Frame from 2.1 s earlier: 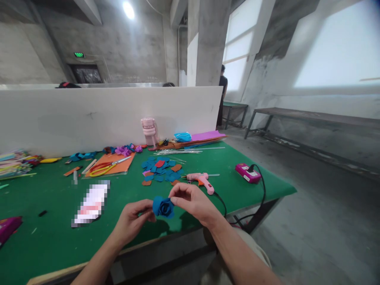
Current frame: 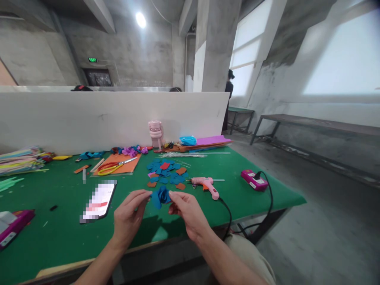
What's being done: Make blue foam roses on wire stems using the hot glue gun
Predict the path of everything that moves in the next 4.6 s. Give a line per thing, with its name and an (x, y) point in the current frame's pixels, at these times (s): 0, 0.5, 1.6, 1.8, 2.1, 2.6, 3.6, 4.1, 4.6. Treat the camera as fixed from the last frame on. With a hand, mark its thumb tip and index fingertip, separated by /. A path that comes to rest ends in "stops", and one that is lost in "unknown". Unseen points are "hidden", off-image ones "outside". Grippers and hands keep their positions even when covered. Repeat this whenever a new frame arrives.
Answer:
right hand: (169, 192)/(165, 201) (169, 191)/(166, 200) (167, 199)/(163, 208) (164, 203)/(163, 206) (164, 206)/(164, 205) (162, 205)/(164, 202) (170, 198)/(170, 196) stops

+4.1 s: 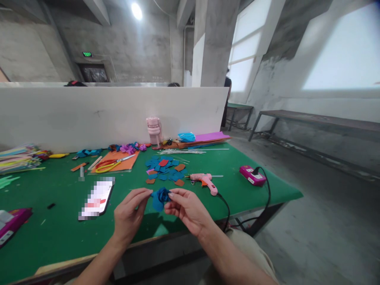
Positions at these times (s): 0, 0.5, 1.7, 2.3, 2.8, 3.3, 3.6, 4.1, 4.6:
blue foam rose on wire stem: (161, 198) (162, 199) (163, 201) (151, 188) (158, 184) (158, 184) (164, 188) (170, 191) (170, 192)
left hand: (147, 199)/(153, 194) (148, 199)/(154, 195) (154, 202)/(159, 201) (155, 196)/(155, 203) (164, 197)/(162, 197) (164, 196)/(159, 200) (166, 202)/(161, 204) (170, 205)/(165, 208) (170, 206)/(164, 208)
right hand: (169, 193)/(169, 193) (168, 196)/(168, 192) (169, 190)/(169, 196) (175, 183)/(170, 188) (160, 197)/(160, 194) (169, 190)/(168, 188) (178, 184)/(174, 183) (179, 190)/(176, 188) (180, 191)/(176, 189)

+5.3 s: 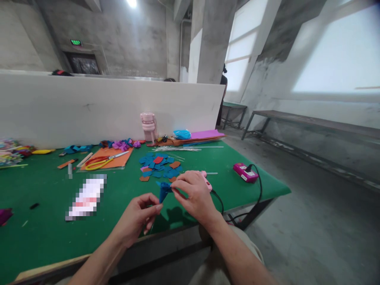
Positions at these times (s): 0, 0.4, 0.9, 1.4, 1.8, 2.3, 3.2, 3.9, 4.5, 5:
right hand: (174, 188)/(171, 189) (175, 187)/(171, 186) (171, 192)/(168, 190) (173, 192)/(168, 193) (172, 193)/(167, 192) (174, 192)/(169, 194) (170, 197)/(165, 197) (169, 197)/(167, 195) stops

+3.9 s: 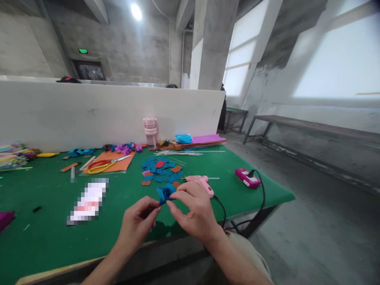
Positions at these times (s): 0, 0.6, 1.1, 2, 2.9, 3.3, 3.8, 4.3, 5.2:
blue foam rose on wire stem: (166, 193) (166, 194) (166, 194) (165, 194) (158, 198) (159, 198) (159, 198) (160, 197) (162, 198)
right hand: (171, 202)/(170, 200) (173, 201)/(171, 201) (173, 201)/(171, 202) (171, 204)/(163, 202) (175, 208)/(165, 207) (173, 204)/(164, 205) (172, 206)/(169, 207) (172, 207)/(165, 207) (174, 203)/(169, 204)

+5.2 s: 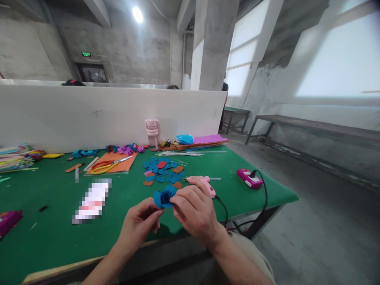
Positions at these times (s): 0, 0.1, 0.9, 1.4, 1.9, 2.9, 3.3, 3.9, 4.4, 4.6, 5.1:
blue foam rose on wire stem: (164, 197) (164, 197) (151, 195) (154, 201) (155, 200) (157, 193) (160, 198) (167, 211) (158, 192) stops
left hand: (163, 211)/(163, 213) (163, 212)/(163, 213) (151, 204)/(151, 208) (149, 203)/(153, 201) (150, 202)/(154, 202) (160, 205)/(161, 205) (160, 209)/(161, 210) (156, 212)/(162, 214) (160, 206)/(159, 207) (160, 207)/(161, 210) (147, 201)/(148, 201)
right hand: (176, 203)/(171, 203) (175, 203)/(171, 203) (176, 198)/(176, 200) (169, 194)/(167, 203) (165, 198)/(164, 203) (171, 189)/(165, 190) (171, 191)/(171, 199) (185, 183)/(178, 195) (172, 196)/(168, 203) (170, 198)/(170, 204) (181, 188)/(181, 200)

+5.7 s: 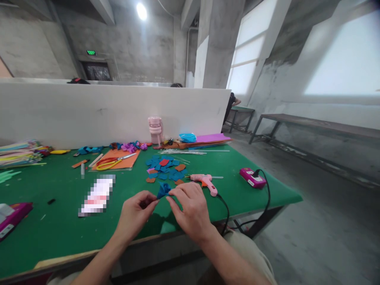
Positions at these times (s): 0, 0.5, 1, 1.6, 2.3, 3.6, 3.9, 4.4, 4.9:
blue foam rose on wire stem: (164, 191) (165, 192) (166, 192) (165, 192) (166, 192) (154, 195) (155, 194) stops
left hand: (159, 201)/(157, 203) (160, 202)/(158, 204) (160, 202)/(158, 204) (160, 202)/(159, 204) (161, 204)/(159, 206) (150, 197)/(153, 196) (152, 196)/(154, 197) (152, 198)/(156, 194) (155, 199)/(156, 200)
right hand: (170, 197)/(169, 196) (172, 198)/(170, 199) (172, 197)/(172, 199) (172, 197)/(170, 200) (175, 196)/(171, 201) (158, 202)/(154, 211) (155, 203)/(152, 205) (152, 206)/(151, 206) (154, 206)/(150, 208)

